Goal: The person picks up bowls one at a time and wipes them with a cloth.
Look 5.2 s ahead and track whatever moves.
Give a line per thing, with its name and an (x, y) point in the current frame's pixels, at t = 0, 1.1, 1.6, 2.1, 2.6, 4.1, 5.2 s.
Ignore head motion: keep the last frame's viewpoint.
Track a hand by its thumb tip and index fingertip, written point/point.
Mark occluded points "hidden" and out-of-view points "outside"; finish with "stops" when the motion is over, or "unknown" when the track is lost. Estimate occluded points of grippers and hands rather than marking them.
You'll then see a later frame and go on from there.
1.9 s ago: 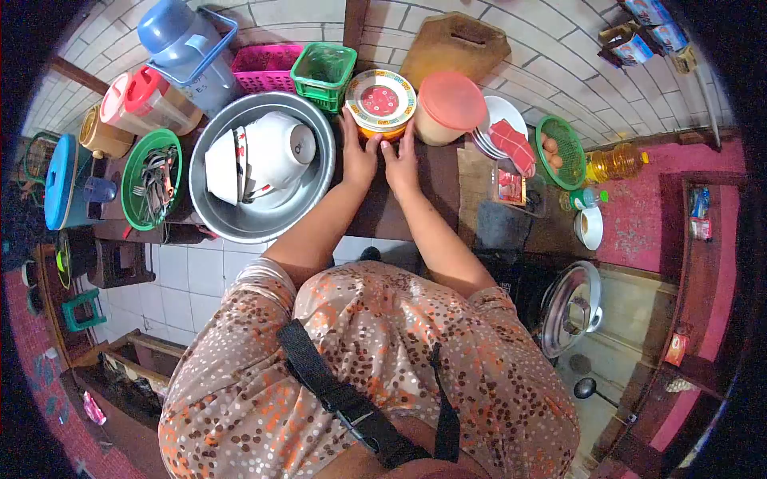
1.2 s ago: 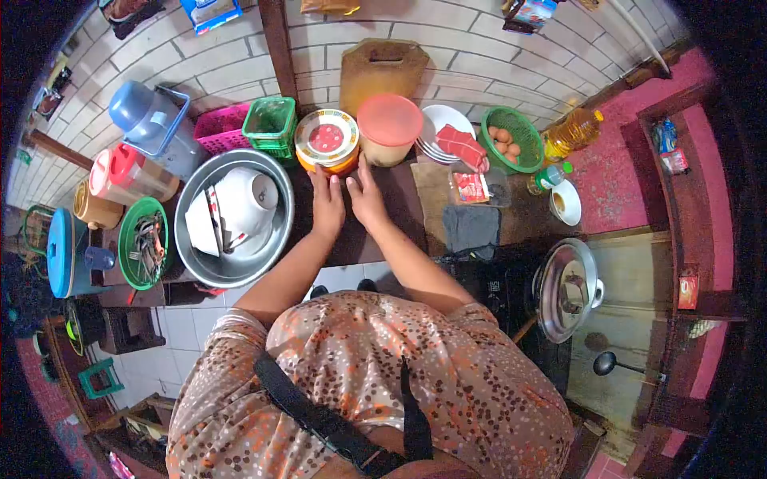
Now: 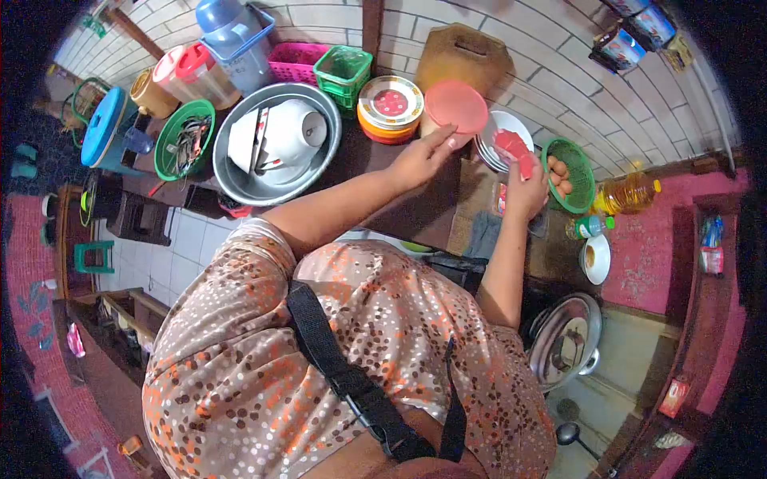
red checked cloth: (514, 151) (298, 117) (321, 120) (338, 141) (350, 130) (244, 105) (224, 117)
white ceramic bowl: (298, 129) (298, 129) (303, 132) (322, 133) (318, 134) (286, 112) (273, 105)
left hand: (451, 144)/(454, 128) (248, 150)/(246, 106) (272, 155)/(282, 110) (305, 155)/(315, 112) (301, 156)/(311, 111) (211, 88)/(251, 85) (191, 102)/(225, 75)
right hand: (515, 162)/(532, 154) (299, 114)/(300, 107) (322, 120)/(320, 109) (348, 148)/(339, 134) (360, 138)/(351, 126) (232, 135)/(231, 95) (227, 117)/(207, 100)

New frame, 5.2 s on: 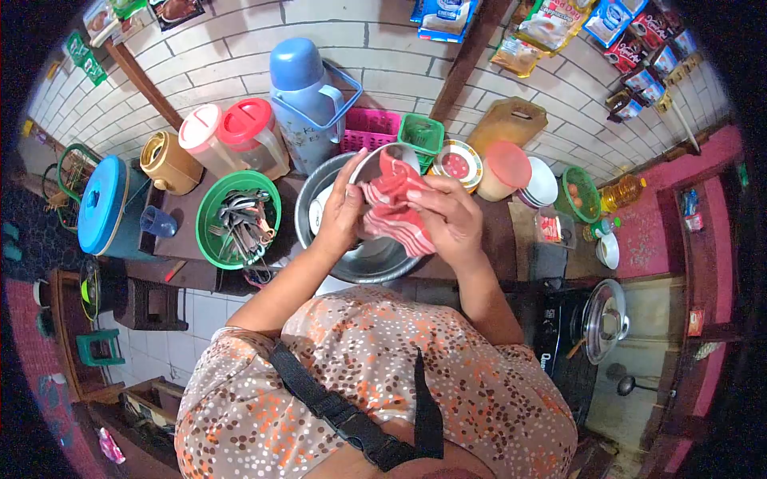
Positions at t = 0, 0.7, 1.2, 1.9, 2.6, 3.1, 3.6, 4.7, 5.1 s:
red checked cloth: (394, 205) (409, 201) (410, 199) (411, 205) (426, 201) (396, 163) (428, 152) (427, 162) (418, 198)
white ceramic bowl: (386, 182) (387, 207) (390, 202) (397, 228) (404, 206) (395, 211) (402, 199) (407, 204) (399, 206)
left hand: (356, 185)/(365, 152) (396, 213)/(399, 177) (378, 210)/(404, 169) (393, 203)/(399, 186) (407, 213)/(413, 183) (365, 175)/(375, 154) (398, 194)/(390, 153) (384, 190)/(395, 153) (399, 220)/(393, 160)
right hand: (413, 207)/(412, 191) (410, 198)/(398, 186) (417, 194)/(400, 180) (403, 207)/(409, 169) (409, 208)/(433, 175) (381, 209)/(405, 149) (395, 199)/(441, 151) (411, 235)/(385, 206) (418, 246)/(390, 219)

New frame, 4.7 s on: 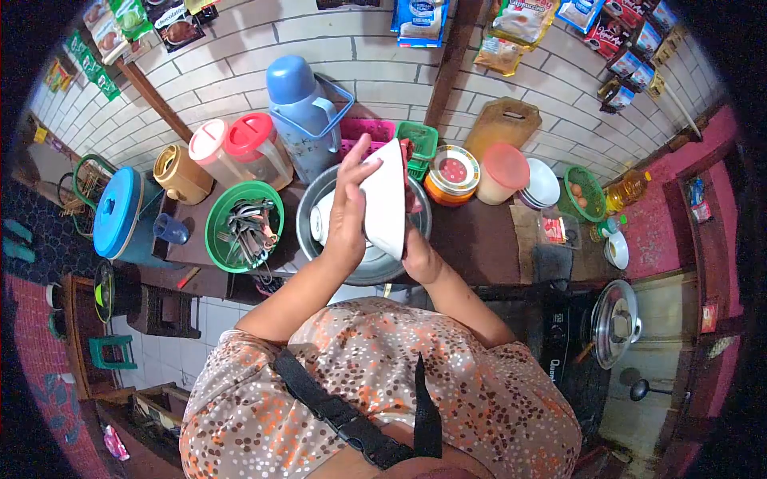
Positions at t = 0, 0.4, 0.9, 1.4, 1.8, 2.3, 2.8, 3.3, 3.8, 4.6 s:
red checked cloth: (407, 162) (398, 195) (411, 175) (391, 194) (402, 164) (390, 204) (388, 202) (363, 206) (398, 205) (470, 239)
white ceramic bowl: (382, 199) (370, 198) (377, 210) (361, 206) (368, 215) (366, 211) (365, 207) (379, 210) (393, 223) (470, 244)
left hand: (357, 185)/(372, 153) (368, 211)/(364, 158) (366, 208)/(378, 171) (387, 228)/(370, 166) (388, 252)/(381, 176) (376, 228)/(374, 165) (377, 223)/(380, 168) (324, 166)/(372, 161) (359, 216)/(385, 191) (451, 213)/(466, 220)
right hand: (395, 231)/(371, 205) (398, 240)/(374, 216) (389, 243)/(372, 211) (385, 243)/(371, 225) (375, 246)/(364, 203) (383, 249)/(391, 175) (381, 255)/(384, 184) (366, 237)/(358, 200) (379, 226)/(378, 189) (455, 256)/(468, 221)

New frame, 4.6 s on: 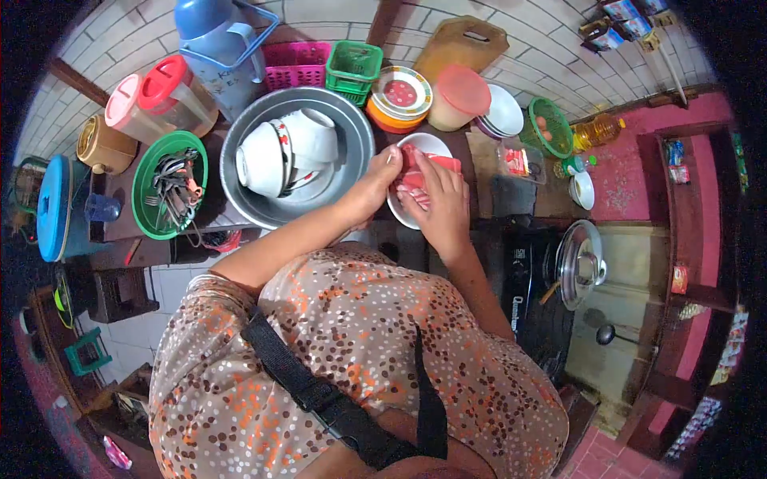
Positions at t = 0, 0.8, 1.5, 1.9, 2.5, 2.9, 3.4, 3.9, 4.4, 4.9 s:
red checked cloth: (419, 174) (445, 167) (438, 169) (432, 166) (429, 165) (438, 165) (432, 165) (432, 162) (441, 158) (432, 164)
white ceramic bowl: (419, 180) (435, 171) stops
left hand: (395, 144)/(414, 151) (424, 166)/(413, 148) (413, 201)/(428, 190) (413, 199)/(429, 189) (416, 200)/(432, 189) (412, 201)/(431, 190) (416, 202)/(434, 187) stops
right hand: (402, 194)/(417, 153) (434, 194)/(433, 166) (439, 191)/(430, 173) (430, 186)/(424, 173) (434, 187)/(426, 174) (438, 187)/(427, 172) (439, 184)/(428, 165) (441, 179)/(433, 168) (448, 176)/(441, 164) (440, 187)/(431, 174)

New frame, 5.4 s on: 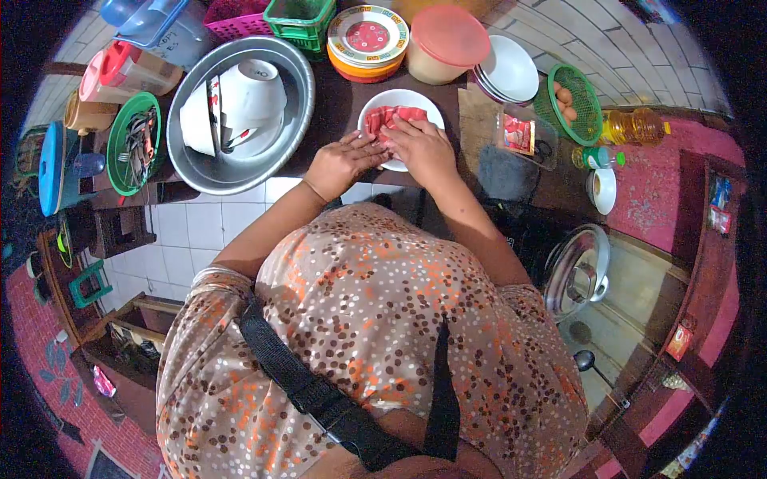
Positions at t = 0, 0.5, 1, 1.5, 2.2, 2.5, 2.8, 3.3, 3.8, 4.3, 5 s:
red checked cloth: (391, 122) (397, 132) (414, 128) (413, 138) (408, 127) (406, 137) (404, 127) (410, 127) (397, 121) (392, 110) (406, 125)
left hand: (367, 166)/(389, 154) (366, 167)/(388, 154) (390, 147)/(397, 99) (400, 107)/(387, 65) (397, 140)/(400, 91) (383, 126)/(381, 98) (388, 123)/(383, 108) (400, 163)/(389, 140) (356, 157)/(374, 143) (373, 168)/(386, 151) (386, 161)/(395, 127)
right hand: (395, 149)/(387, 130) (417, 120)/(419, 103) (426, 118)/(432, 104) (452, 111)/(459, 105) (418, 152)/(420, 103) (441, 126)/(449, 97) (421, 119)/(434, 101) (416, 114)/(427, 93) (393, 149)/(392, 113) (389, 135)/(397, 104) (415, 124)/(407, 108)

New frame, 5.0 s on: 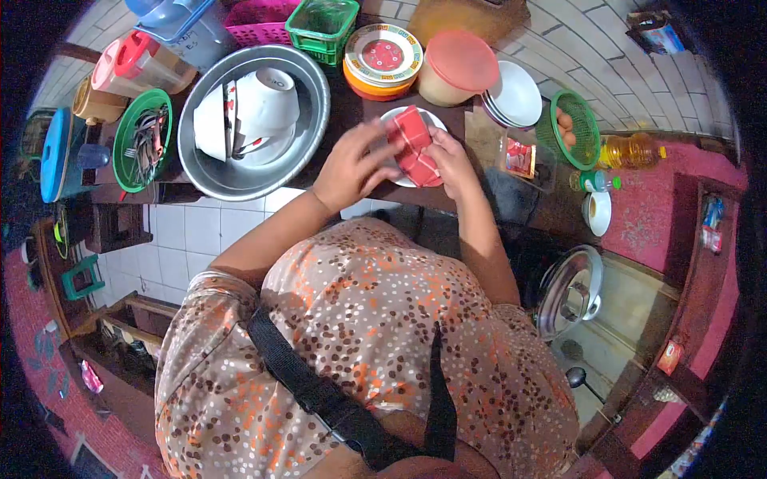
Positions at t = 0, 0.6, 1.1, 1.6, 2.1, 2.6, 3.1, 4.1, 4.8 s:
red checked cloth: (415, 145) (408, 141) (403, 146) (400, 142) (395, 136) (395, 135) (394, 136) (394, 140) (400, 129)
left hand: (395, 180)/(407, 148) (392, 140)/(378, 127) (380, 168)/(400, 149) (386, 167)/(401, 152) (378, 184)/(391, 174) (375, 183)/(390, 175) (378, 181)/(390, 172) (378, 180)/(384, 174) (385, 181)/(386, 175)
right hand: (424, 145)/(416, 128) (426, 150)/(427, 136) (421, 161)/(410, 140) (418, 164)/(407, 146) (406, 160)/(396, 142) (406, 157)/(398, 142) (405, 160)/(396, 146) (402, 163)/(398, 144) (406, 150)/(406, 131)

